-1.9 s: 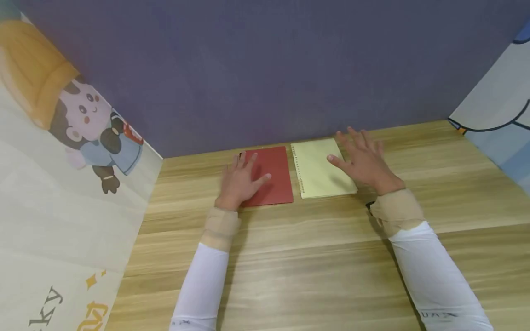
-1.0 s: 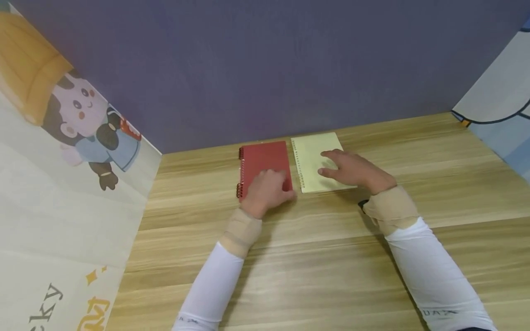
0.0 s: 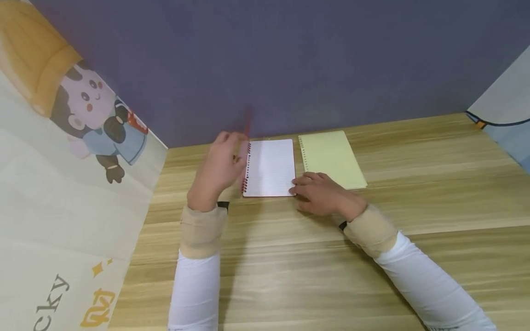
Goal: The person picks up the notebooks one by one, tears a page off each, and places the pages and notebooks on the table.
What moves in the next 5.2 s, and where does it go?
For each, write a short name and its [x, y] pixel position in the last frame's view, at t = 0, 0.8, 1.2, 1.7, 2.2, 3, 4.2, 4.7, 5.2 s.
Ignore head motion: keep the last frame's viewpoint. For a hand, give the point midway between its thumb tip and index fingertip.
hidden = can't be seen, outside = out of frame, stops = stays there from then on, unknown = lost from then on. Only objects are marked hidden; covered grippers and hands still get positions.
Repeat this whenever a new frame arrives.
red spiral notebook: [263, 169] [249, 172] [248, 172] [247, 172] [247, 172] [247, 172] hidden [248, 170] [247, 170]
left hand: [244, 147] [208, 181] [235, 167] [246, 168] stops
right hand: [297, 200] [299, 201] [297, 202] [297, 202] [283, 169] [280, 151] [280, 147] [283, 140] [291, 162]

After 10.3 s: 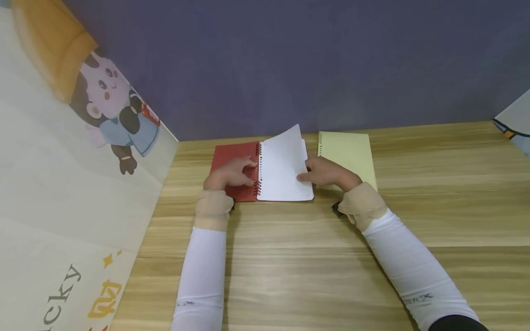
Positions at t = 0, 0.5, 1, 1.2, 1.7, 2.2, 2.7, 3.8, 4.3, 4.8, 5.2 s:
white lined page: [284, 167] [288, 169] [287, 172] [287, 172] [288, 172] [289, 173] [292, 175] [266, 180] [275, 239] [274, 245] [278, 247]
right hand: [309, 177] [310, 182] [311, 185] [312, 186] [312, 187] [315, 186] [314, 186] [307, 193] [293, 259] [297, 272] [295, 277]

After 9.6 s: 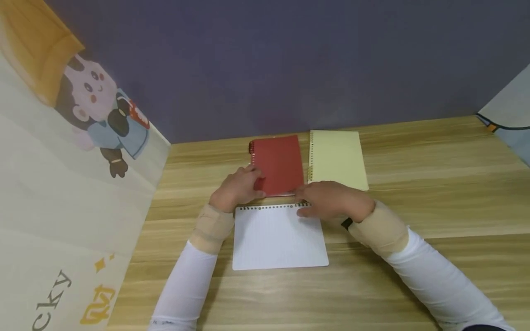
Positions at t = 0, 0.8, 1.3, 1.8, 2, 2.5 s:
left hand: [267, 186] [281, 178] [313, 179] [325, 190] [325, 190] [327, 186]
right hand: [299, 208] [348, 161] [351, 161] [351, 172] [350, 172] [359, 166]

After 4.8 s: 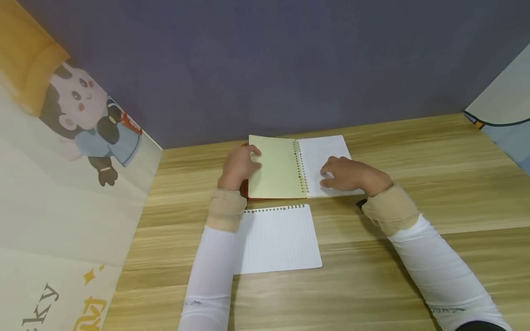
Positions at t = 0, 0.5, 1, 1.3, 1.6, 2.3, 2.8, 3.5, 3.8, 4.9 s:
left hand: [262, 159] [278, 164] [305, 168] stops
right hand: [324, 179] [325, 181] [326, 181] [326, 181] [332, 164] [342, 139] [345, 139] [345, 136] [347, 135] [348, 159]

